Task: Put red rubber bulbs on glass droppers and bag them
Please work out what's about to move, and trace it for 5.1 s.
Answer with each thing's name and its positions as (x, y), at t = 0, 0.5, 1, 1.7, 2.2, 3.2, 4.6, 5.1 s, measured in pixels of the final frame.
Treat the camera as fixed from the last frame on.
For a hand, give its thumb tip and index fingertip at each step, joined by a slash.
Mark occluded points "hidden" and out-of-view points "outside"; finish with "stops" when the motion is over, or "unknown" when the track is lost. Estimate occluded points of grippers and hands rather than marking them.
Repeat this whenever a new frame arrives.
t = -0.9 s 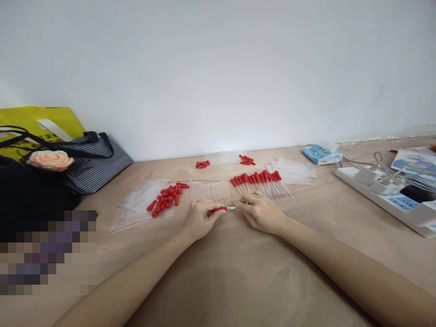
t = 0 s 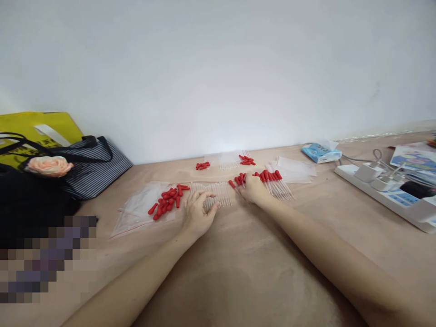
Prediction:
red rubber bulb: hidden hidden hidden (216, 200) (218, 205) (226, 212) (237, 179) (235, 181)
clear glass dropper tube: hidden hidden hidden (247, 202) (236, 204) (235, 212) (245, 189) (239, 193)
left hand: (215, 201)/(214, 197) (187, 185)/(176, 188) (182, 188)/(177, 194) (220, 204)/(221, 202) (222, 208)/(223, 205) (226, 213)/(229, 214) (213, 201)/(209, 188) (205, 196)/(205, 193)
right hand: (237, 184)/(243, 183) (231, 191)/(232, 190) (229, 188)/(229, 189) (251, 205)/(253, 212) (244, 207)/(241, 209) (243, 213)/(237, 213) (243, 187)/(240, 183) (240, 187)/(239, 183)

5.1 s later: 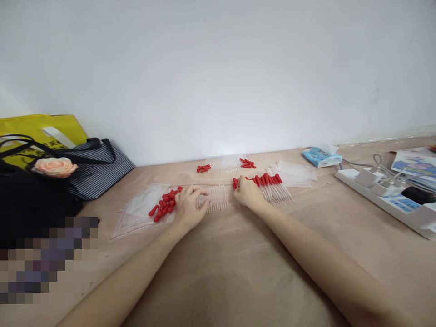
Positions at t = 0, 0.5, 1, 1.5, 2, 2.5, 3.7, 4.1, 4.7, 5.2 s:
red rubber bulb: hidden hidden (177, 191) (213, 204) (221, 204) (220, 208) (226, 219) (227, 221) (222, 215) (232, 183)
clear glass dropper tube: hidden hidden hidden hidden (236, 198) (233, 206) (232, 217) (233, 218) (232, 215) (236, 193)
left hand: (205, 199)/(205, 196) (181, 202)/(169, 202) (184, 197)/(178, 198) (211, 206)/(216, 204) (220, 209)/(226, 201) (225, 211)/(226, 207) (231, 219)/(230, 223) (231, 220)/(231, 223) (225, 217)/(227, 215) (178, 191)/(176, 194)
right hand: (240, 190)/(239, 185) (240, 191)/(239, 185) (228, 194)/(229, 193) (225, 193)/(227, 195) (249, 205)/(237, 200) (244, 211)/(234, 206) (237, 216)/(235, 218) (235, 217)/(234, 219) (239, 218)/(238, 217) (238, 194)/(234, 191)

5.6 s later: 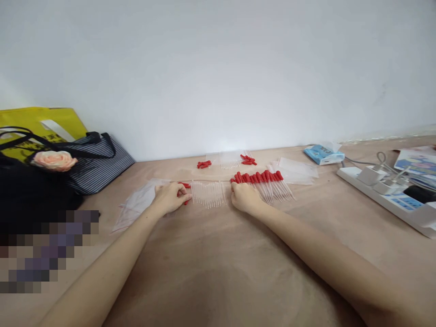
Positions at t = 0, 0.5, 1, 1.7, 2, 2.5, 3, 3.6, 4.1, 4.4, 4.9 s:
red rubber bulb: hidden (187, 188) (209, 199) (221, 206) (220, 205) (222, 206) (225, 212) (223, 210) (229, 186) (234, 179) (233, 180)
clear glass dropper tube: hidden hidden hidden (236, 202) (235, 204) (232, 208) (233, 211) (232, 210) (238, 194) (237, 190) hidden
left hand: (192, 195)/(185, 199) (190, 191)/(188, 189) (215, 200)/(210, 200) (225, 208)/(226, 206) (224, 207)/(226, 204) (225, 208)/(228, 208) (228, 214)/(229, 216) (227, 212)/(228, 211) (214, 206)/(217, 192) (209, 200)/(209, 190) (182, 188)/(180, 191)

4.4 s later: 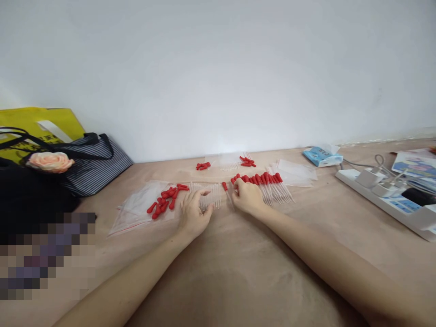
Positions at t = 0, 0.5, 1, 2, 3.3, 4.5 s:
red rubber bulb: hidden hidden (185, 189) (219, 204) (221, 208) (225, 213)
clear glass dropper tube: hidden hidden hidden (246, 197) (232, 210) (237, 211)
left hand: (208, 202)/(208, 192) (180, 190)/(179, 192) (185, 189)/(187, 189) (221, 207)/(224, 199) (223, 208)/(226, 211) (230, 219)/(230, 213)
right hand: (236, 192)/(236, 189) (231, 192)/(231, 193) (221, 194)/(221, 193) (253, 203)/(241, 196) (241, 214)/(237, 215) (242, 213)/(238, 213)

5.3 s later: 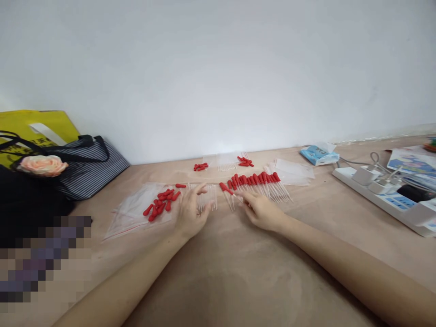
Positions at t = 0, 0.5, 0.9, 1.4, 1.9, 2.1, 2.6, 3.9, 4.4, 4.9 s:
red rubber bulb: (181, 185) (181, 185) (181, 185) (185, 178) (192, 200) (202, 202) (217, 207) (221, 216) (217, 211) (216, 218)
clear glass dropper tube: hidden hidden hidden hidden hidden (222, 183) (232, 207) (230, 215) (231, 211) (230, 215)
left hand: (210, 201)/(208, 186) (177, 188)/(177, 190) (176, 186)/(182, 187) (184, 183)/(186, 178) (195, 201)/(196, 200) (204, 203)/(206, 201) (218, 209)/(220, 206) (222, 215)/(224, 219) (221, 215)/(222, 207) (223, 219)/(223, 219)
right hand: (243, 205)/(234, 196) (233, 194)/(233, 191) (231, 194)/(232, 194) (220, 194)/(223, 194) unknown

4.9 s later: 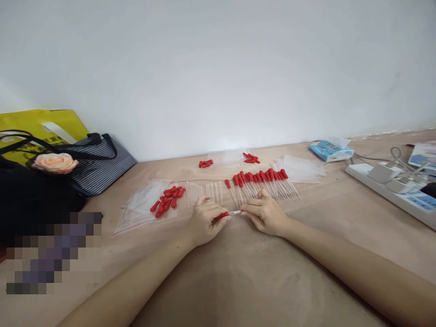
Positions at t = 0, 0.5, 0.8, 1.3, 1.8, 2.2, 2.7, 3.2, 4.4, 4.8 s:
red rubber bulb: (221, 216) (222, 217) (220, 215) (223, 211) (231, 180) (231, 182) hidden hidden hidden hidden
clear glass dropper tube: (235, 213) (234, 213) (233, 212) (232, 211) (236, 189) (233, 191) hidden hidden hidden hidden
red rubber bulb: hidden hidden hidden hidden hidden hidden hidden (202, 186) (208, 188) (224, 209)
clear glass dropper tube: hidden hidden hidden hidden hidden hidden hidden hidden (259, 195) (238, 207)
pile of red rubber bulbs: (168, 200) (168, 200) (168, 200) (168, 200) (168, 200) (168, 200) (181, 193) (198, 203) (197, 197) (197, 197)
stack of clear zip bags: (140, 206) (140, 206) (140, 206) (140, 206) (140, 206) (140, 206) (147, 200) (162, 205) (162, 209) (162, 209)
left hand: (228, 216)/(228, 216) (229, 216)/(229, 217) (228, 216)/(228, 213) (227, 212)/(230, 212) (179, 185)/(179, 186) (178, 186)/(173, 185) (184, 186)/(188, 187) (202, 186)/(204, 185) (209, 193)/(209, 189) (226, 212)/(230, 208)
right hand: (243, 212)/(240, 213) (240, 213)/(238, 215) (239, 213)/(236, 214) (237, 214)/(238, 214) (236, 189)/(235, 183) (234, 189)/(234, 188) (222, 190)/(225, 189) (226, 193)/(226, 192) (262, 198)/(254, 192) (249, 211)/(240, 207)

